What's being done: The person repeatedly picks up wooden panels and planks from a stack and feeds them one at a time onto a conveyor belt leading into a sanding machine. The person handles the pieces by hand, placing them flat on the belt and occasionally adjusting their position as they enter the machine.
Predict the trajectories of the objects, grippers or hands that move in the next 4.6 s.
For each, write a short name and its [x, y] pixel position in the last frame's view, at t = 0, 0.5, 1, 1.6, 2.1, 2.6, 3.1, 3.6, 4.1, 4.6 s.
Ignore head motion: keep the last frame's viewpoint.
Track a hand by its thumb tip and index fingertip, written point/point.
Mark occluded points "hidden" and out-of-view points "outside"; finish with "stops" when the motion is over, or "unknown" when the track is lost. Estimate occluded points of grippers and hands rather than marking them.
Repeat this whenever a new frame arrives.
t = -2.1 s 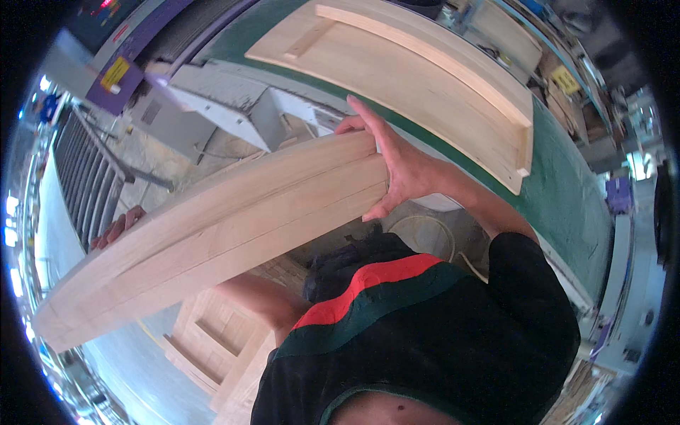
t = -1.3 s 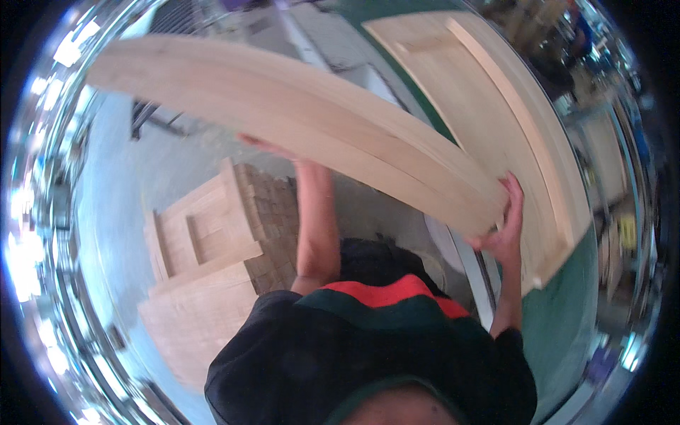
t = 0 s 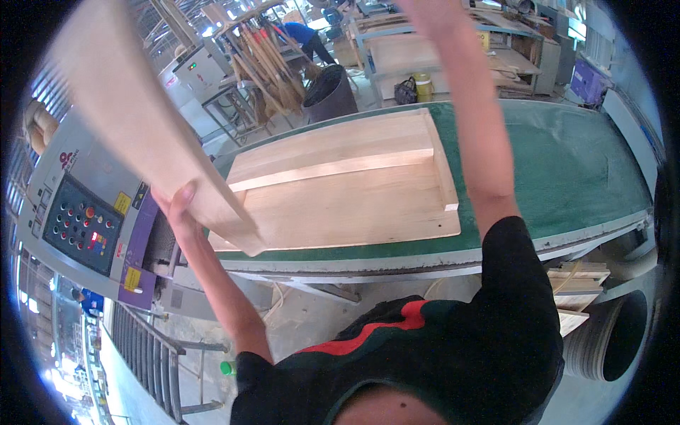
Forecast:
wide bundle of wooden planks: [143, 127] [341, 172] [293, 209] [311, 197] [290, 191] [285, 198] [289, 200] [295, 195] stops
row of pale wooden planks: [335, 147] [335, 147] [335, 147] [335, 147] [335, 147] [299, 168] [293, 169] [284, 171] stops
left hand: [187, 188]/[175, 153] [286, 220]/[279, 172] [293, 221]/[294, 184] [193, 212]/[213, 212] [194, 200]/[215, 196] [204, 193]/[227, 189] [200, 202]/[221, 197] [189, 258]/[192, 255] outside outside

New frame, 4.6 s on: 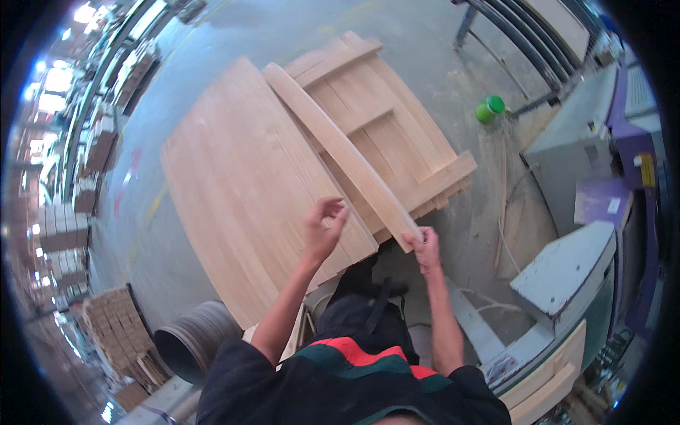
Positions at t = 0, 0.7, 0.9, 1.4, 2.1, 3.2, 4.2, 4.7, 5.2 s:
wide bundle of wooden planks: [552, 396] [552, 396] [552, 396] [552, 396] [552, 396] [552, 396] outside outside outside
pair of narrow wooden planks: [342, 151] [444, 238] [476, 255] [627, 343] [501, 424] outside outside [501, 421] [494, 418]
row of pale wooden planks: outside outside outside outside outside outside [516, 421] [495, 418] [504, 420]
left hand: [346, 211]/[340, 202] [393, 211]/[425, 189] [414, 216]/[441, 192] unknown
right hand: [404, 236]/[414, 233] [475, 316]/[502, 301] [510, 324]/[542, 316] [514, 396]/[540, 396] outside outside outside outside outside

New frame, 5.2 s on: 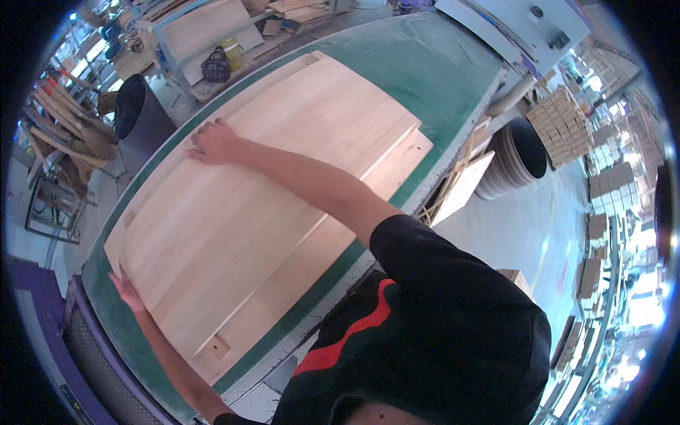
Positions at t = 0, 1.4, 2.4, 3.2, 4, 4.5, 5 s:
wide bundle of wooden planks: [260, 197] [280, 217] [284, 206] [211, 252] [181, 280] [175, 278] [167, 290]
pair of narrow wooden planks: [292, 228] [305, 259] [312, 243] [239, 293] [200, 316] [194, 317] [188, 327]
row of pale wooden planks: [228, 159] [247, 170] [251, 164] [185, 204] [159, 236] [154, 234] [144, 247]
wooden carrier board with cleats: [310, 260] [344, 253] [338, 300] [275, 321] [241, 334] [234, 339] [223, 349]
left hand: [111, 280]/[116, 266] [161, 309]/[155, 342] [271, 361]/[268, 348] [277, 355]/[273, 356] stops
right hand: [190, 156]/[200, 143] [408, 92]/[393, 88] [389, 98]/[362, 90] [320, 156]/[296, 133] [259, 199]/[244, 169] [240, 215]/[235, 179] [223, 229]/[223, 192]

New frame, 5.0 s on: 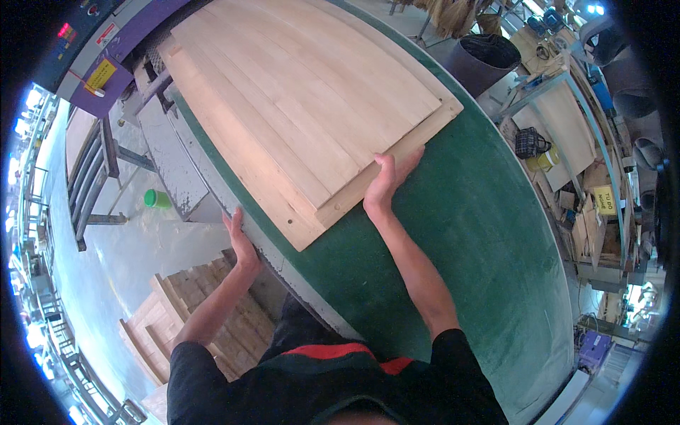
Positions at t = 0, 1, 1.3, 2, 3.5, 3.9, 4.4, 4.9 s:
wide bundle of wooden planks: [303, 83] [278, 60] [271, 54] [258, 47] [244, 36] [241, 36] [234, 33] [230, 26]
pair of narrow wooden planks: [260, 108] [239, 88] [234, 83] [222, 72] [208, 59] [205, 58] [203, 54] [198, 48]
row of pale wooden planks: [351, 55] [321, 34] [313, 29] [302, 22] [287, 15] [281, 14] [273, 8] [269, 2]
wooden carrier board with cleats: [239, 143] [222, 120] [218, 114] [208, 99] [194, 87] [194, 86] [192, 80] [188, 76]

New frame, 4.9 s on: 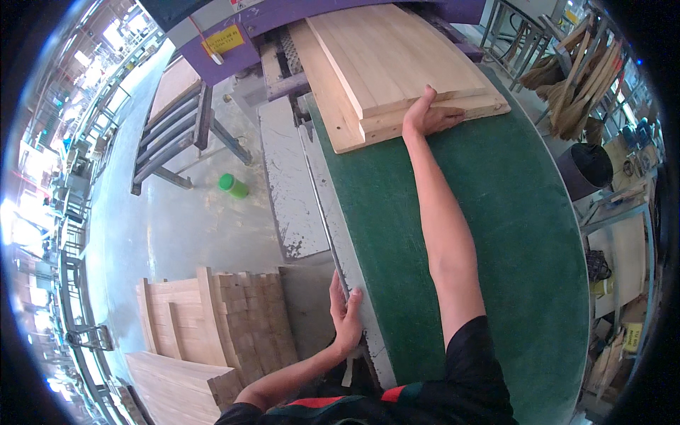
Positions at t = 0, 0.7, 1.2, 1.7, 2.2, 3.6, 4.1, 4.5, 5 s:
wide bundle of wooden planks: [388, 58] [381, 52] [378, 47] [377, 41] [367, 29] [367, 29] [367, 29] [367, 29] hidden
pair of narrow wooden planks: [347, 66] [343, 58] [339, 53] [340, 46] [331, 35] [331, 35] [331, 35] [331, 35] hidden
row of pale wooden planks: [432, 51] [425, 47] [419, 40] [414, 36] [405, 24] [405, 24] [405, 24] [405, 24] hidden
wooden carrier board with cleats: [326, 90] [322, 81] [318, 74] [319, 64] [312, 49] [312, 49] [312, 49] [312, 49] hidden
left hand: [356, 291]/[339, 271] [354, 298]/[338, 277] [356, 303]/[338, 280] [360, 292]/[345, 273] [361, 278]/[345, 260] [239, 294]/[238, 291] [202, 278]/[193, 274] [218, 284]/[212, 288] [227, 295]/[219, 299]
right hand: [427, 87]/[463, 114] [418, 72]/[452, 97] [411, 64]/[444, 88] [414, 64]/[432, 72] [452, 252]/[441, 235] [243, 307]/[234, 297] [215, 278]/[215, 273] [191, 206]/[191, 204] [172, 113]/[174, 109]

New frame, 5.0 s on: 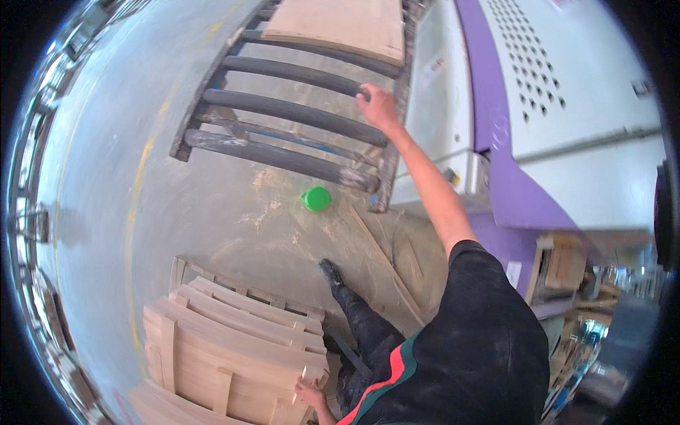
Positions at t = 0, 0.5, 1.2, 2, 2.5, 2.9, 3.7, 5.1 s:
wooden carrier board with metal strip: [340, 19] [327, 12] [324, 31] [291, 133] [266, 219] [277, 275] [343, 331] [367, 330]
left hand: [316, 381]/[299, 378] [324, 384]/[312, 384] [322, 376]/[306, 375] [313, 368]/[298, 367] [260, 312]/[268, 299] [293, 331]/[289, 330] [358, 417]/[362, 409] [241, 268]/[245, 258]
right hand: [359, 96]/[363, 87] [335, 59]/[338, 46] [325, 84]/[335, 67] [309, 210]/[296, 188] [295, 299]/[286, 286] [332, 349]/[335, 338] [393, 363]/[396, 351] [447, 375]/[451, 366]

